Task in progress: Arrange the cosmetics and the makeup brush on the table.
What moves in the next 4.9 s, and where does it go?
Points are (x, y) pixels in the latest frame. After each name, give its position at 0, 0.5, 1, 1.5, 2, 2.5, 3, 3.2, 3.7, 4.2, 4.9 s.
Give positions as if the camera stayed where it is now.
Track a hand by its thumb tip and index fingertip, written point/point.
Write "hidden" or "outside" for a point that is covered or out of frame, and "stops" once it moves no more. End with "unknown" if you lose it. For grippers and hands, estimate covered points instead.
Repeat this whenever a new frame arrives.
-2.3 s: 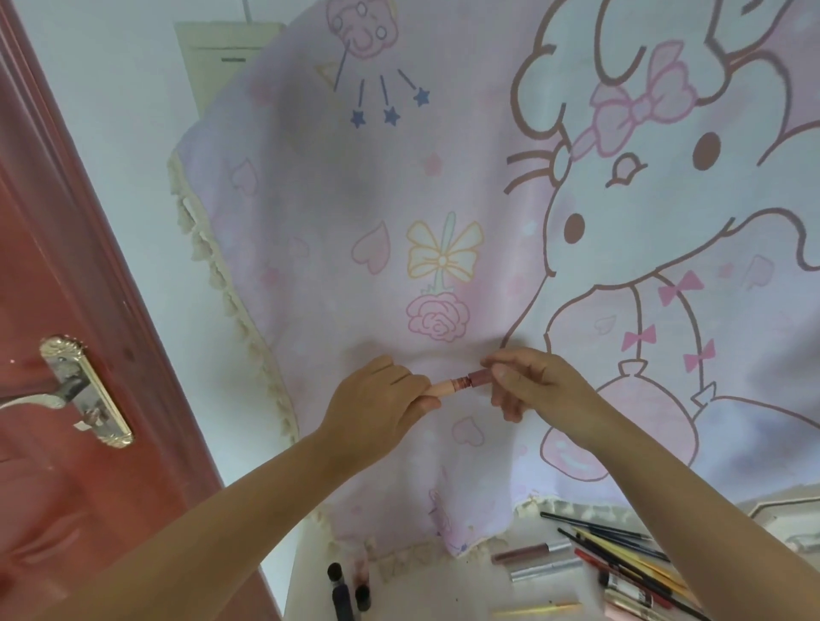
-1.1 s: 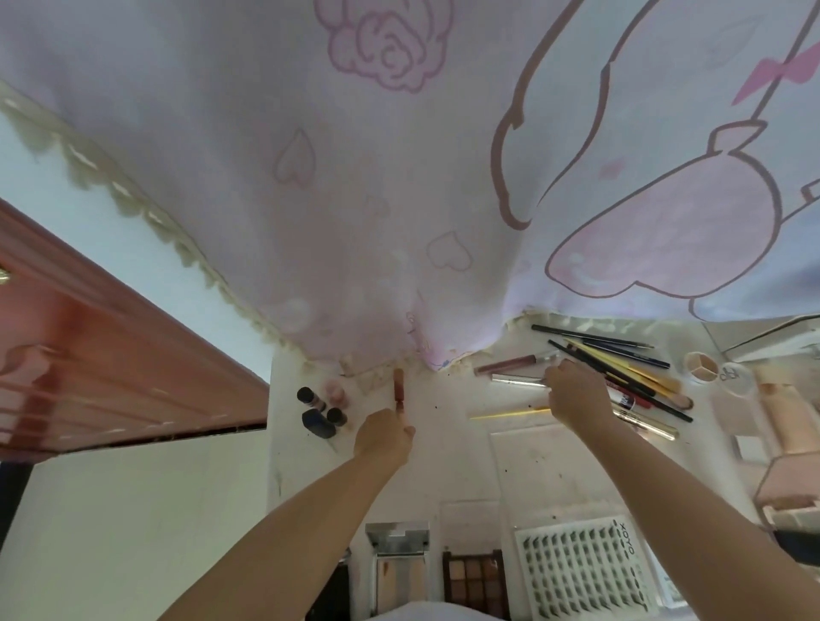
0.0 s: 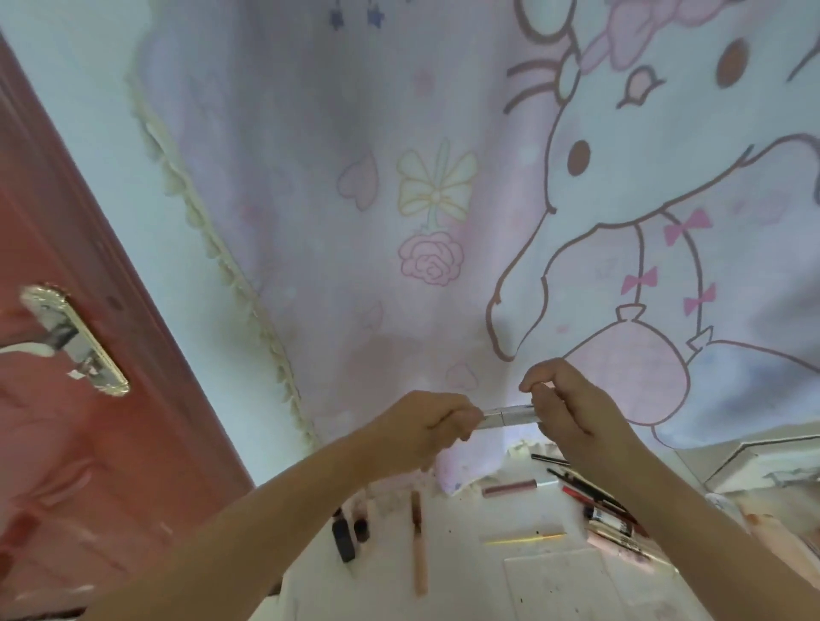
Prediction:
slim silver tube: (502, 417) (493, 371) (548, 356) (541, 347) (531, 365) (451, 492) (454, 491) (458, 490) (489, 543) stops
brown lip gloss with silver cap: (519, 487) (519, 487) (519, 487) (519, 487) (519, 487) (519, 487) (519, 487) (519, 487) (519, 487) (558, 418) (579, 283)
left hand: (477, 398)/(461, 436) (479, 350)/(459, 357) (473, 337)/(450, 363) (477, 335)/(450, 358) (478, 358)/(455, 360) (422, 506)/(413, 512) (422, 543)/(412, 524) (427, 547)/(414, 519) (462, 519)/(443, 492) (562, 420)/(521, 413) (533, 287)/(524, 299)
right hand: (526, 383)/(522, 398) (521, 337)/(519, 363) (536, 343)/(525, 305) (538, 318)/(537, 335) (523, 360)/(510, 320) (501, 528)/(489, 500) (502, 538)/(490, 520) (531, 507)/(522, 492) (538, 485)/(533, 480) (571, 382)/(568, 396) (595, 291)/(593, 263)

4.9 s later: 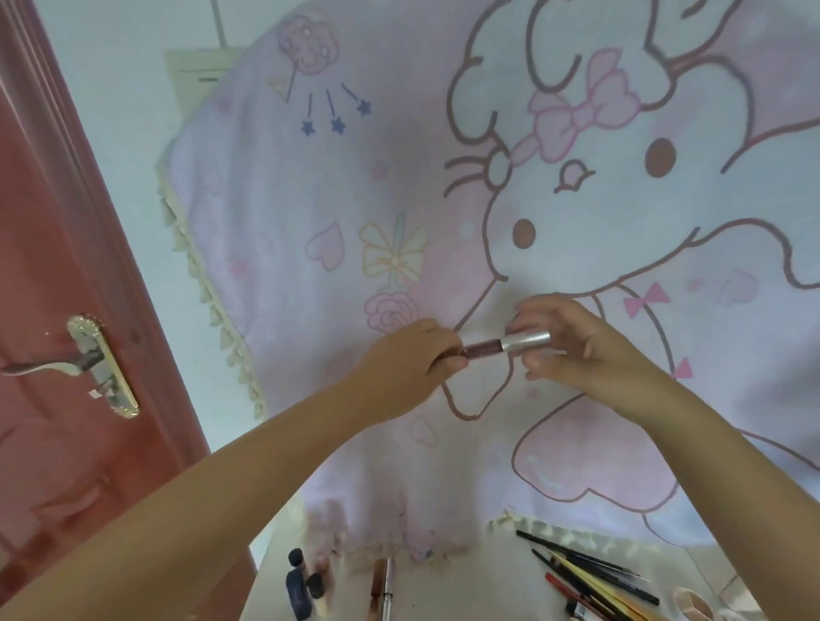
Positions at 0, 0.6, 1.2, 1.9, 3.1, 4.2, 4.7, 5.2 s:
brown lip gloss with silver cap: (489, 347) (508, 316) (495, 372) (443, 476) (405, 585) (395, 616) stops
gold mascara tube: outside outside outside outside outside outside (549, 460) (519, 416)
left hand: (463, 348)/(460, 359) (482, 315)/(475, 312) (468, 377)/(448, 387) (427, 471)/(424, 474) (393, 615)/(385, 609) outside/(474, 592) (537, 454)/(519, 445) (520, 427)/(492, 435)
right hand: (510, 356)/(505, 329) (540, 321)/(535, 308) (523, 367)/(519, 370) (502, 499)/(495, 504) outside/(490, 601) (653, 615)/outside (572, 443)/(572, 455) (547, 380)/(543, 392)

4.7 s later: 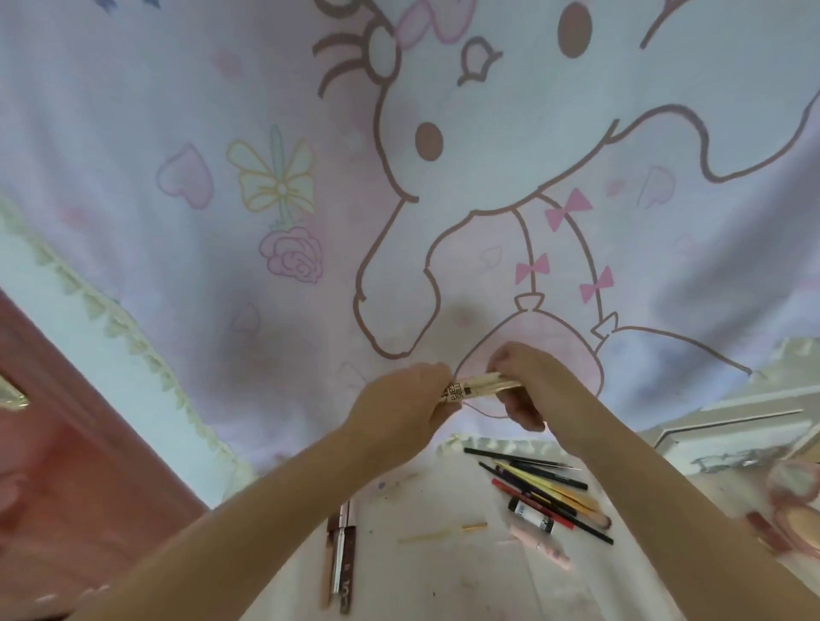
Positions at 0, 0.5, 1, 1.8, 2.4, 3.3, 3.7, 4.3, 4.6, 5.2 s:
gold mascara tube: (474, 388) (422, 352) (428, 344) (423, 392) (423, 413) (366, 462) (339, 522) (359, 525) (359, 542) (359, 542)
pale pink tube: (539, 545) (539, 545) (539, 545) (539, 545) (539, 545) (539, 545) (537, 544) (534, 542) (533, 541) (478, 522)
left hand: (461, 384)/(445, 377) (431, 362)/(400, 376) (425, 336)/(405, 349) (412, 389)/(391, 383) (421, 404)/(389, 410) (357, 449)/(353, 491) (332, 532)/(328, 541) (358, 563)/(369, 536) (371, 545)/(380, 528) (455, 559)/(454, 515)
right hand: (495, 368)/(493, 381) (452, 308)/(449, 322) (458, 335)/(439, 330) (426, 394)/(449, 408) (430, 417)/(446, 418) (395, 460)/(390, 445) (432, 539)/(427, 494) (463, 526)/(461, 495) (547, 543)/(565, 560) (488, 517)/(503, 531)

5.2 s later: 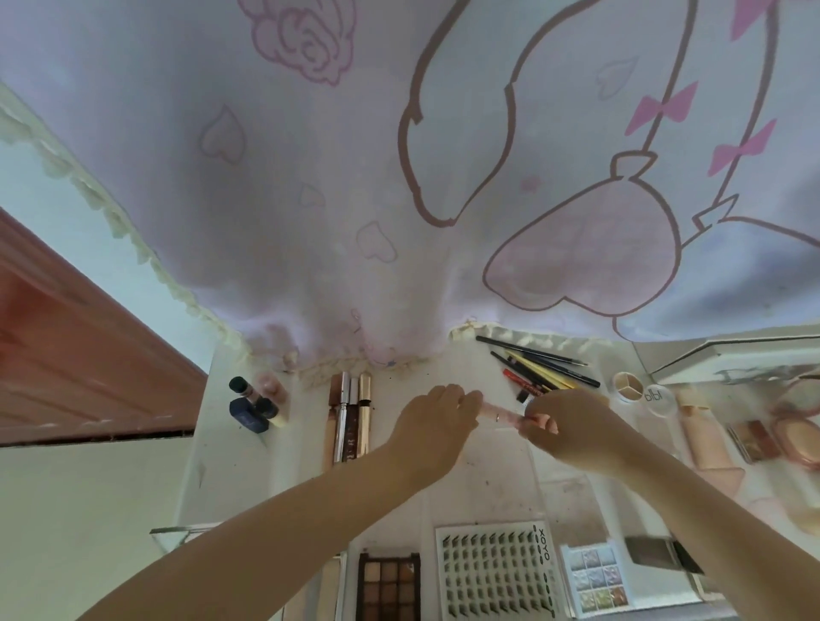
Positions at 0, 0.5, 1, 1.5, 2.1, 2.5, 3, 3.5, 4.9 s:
pale pink tube: (505, 417) (331, 396) (101, 436) (110, 491) (224, 448) (244, 447) stops
small white bottle with black cap: (540, 408) (540, 408) (540, 408) (540, 408) (540, 408) (540, 408) (540, 408) (528, 403) (642, 378)
left hand: (471, 446)/(476, 406) (346, 385)/(327, 397) (173, 412)/(165, 427) (161, 472)/(173, 466) (242, 454)/(242, 450) (258, 450)/(257, 449) (219, 475)/(221, 451) (354, 427)/(349, 416) (584, 331)/(611, 381)
right hand: (516, 413)/(527, 426) (453, 340)/(439, 358) (265, 357)/(237, 377) (155, 462)/(146, 463) (333, 482)/(353, 447) (339, 473)/(372, 449) (421, 433)/(426, 434) (530, 420)/(539, 409) (739, 348)/(692, 339)

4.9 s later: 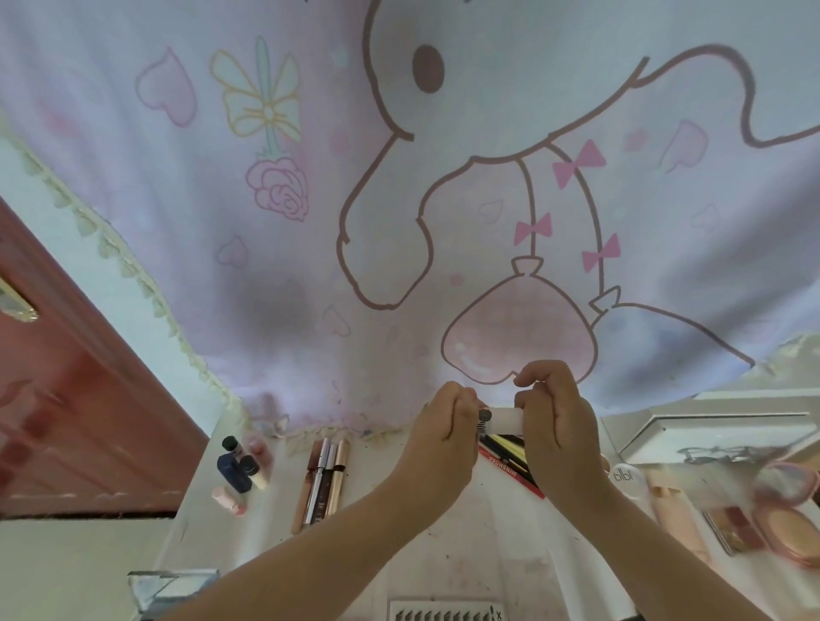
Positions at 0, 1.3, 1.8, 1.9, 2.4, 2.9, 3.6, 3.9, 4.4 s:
small white bottle with black cap: (500, 420) (440, 452) (426, 421) (424, 420) (426, 415) (437, 414) (437, 427) (429, 434) (361, 460)
left hand: (463, 384)/(473, 420) (431, 430)/(441, 471) (435, 422)/(426, 415) (434, 414)/(427, 396) (430, 441)/(423, 422) (423, 430)/(414, 426) (429, 416)/(427, 411) (428, 425)/(426, 404) (356, 473)/(360, 459)
right hand: (535, 388)/(515, 385) (456, 382)/(472, 441) (437, 399)/(445, 423) (436, 405)/(443, 417) (440, 404)/(442, 416) (439, 417)/(439, 418) (436, 436)/(443, 416) (455, 426)/(448, 431) (401, 470)/(389, 429)

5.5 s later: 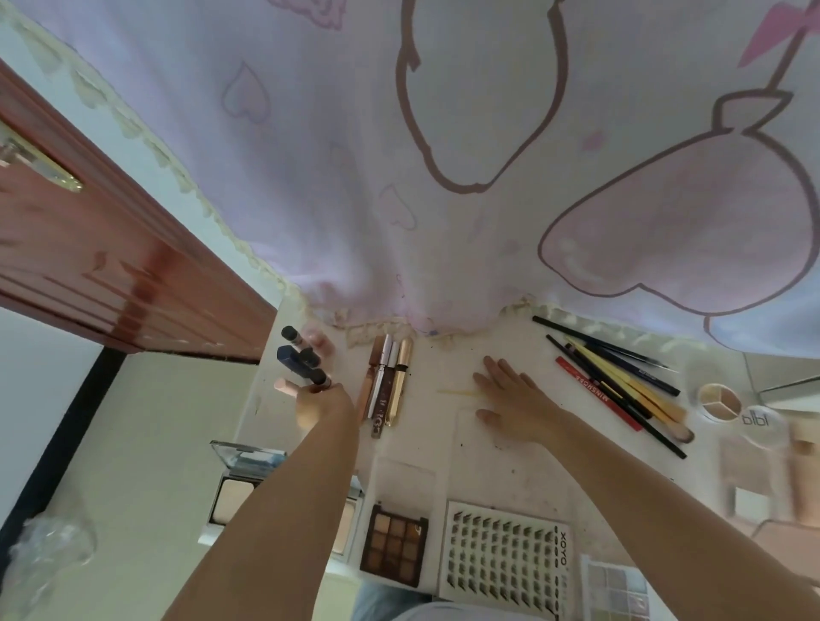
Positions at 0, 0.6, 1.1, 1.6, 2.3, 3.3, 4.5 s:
red eyeliner pen: (598, 393) (598, 393) (584, 387) (569, 380) (450, 359) (470, 385) (414, 361)
left hand: (334, 387)/(318, 391) (335, 391)/(327, 396) (405, 376)/(398, 372) (528, 404)/(530, 366) (458, 369)/(436, 365) (467, 397)/(446, 395) (410, 382)/(402, 387)
right hand: (477, 407)/(473, 367) (478, 411)/(474, 369) (562, 376)/(561, 360) (608, 397)/(605, 400) (578, 350)/(560, 351) (510, 379)/(492, 376) (643, 401)/(640, 403)

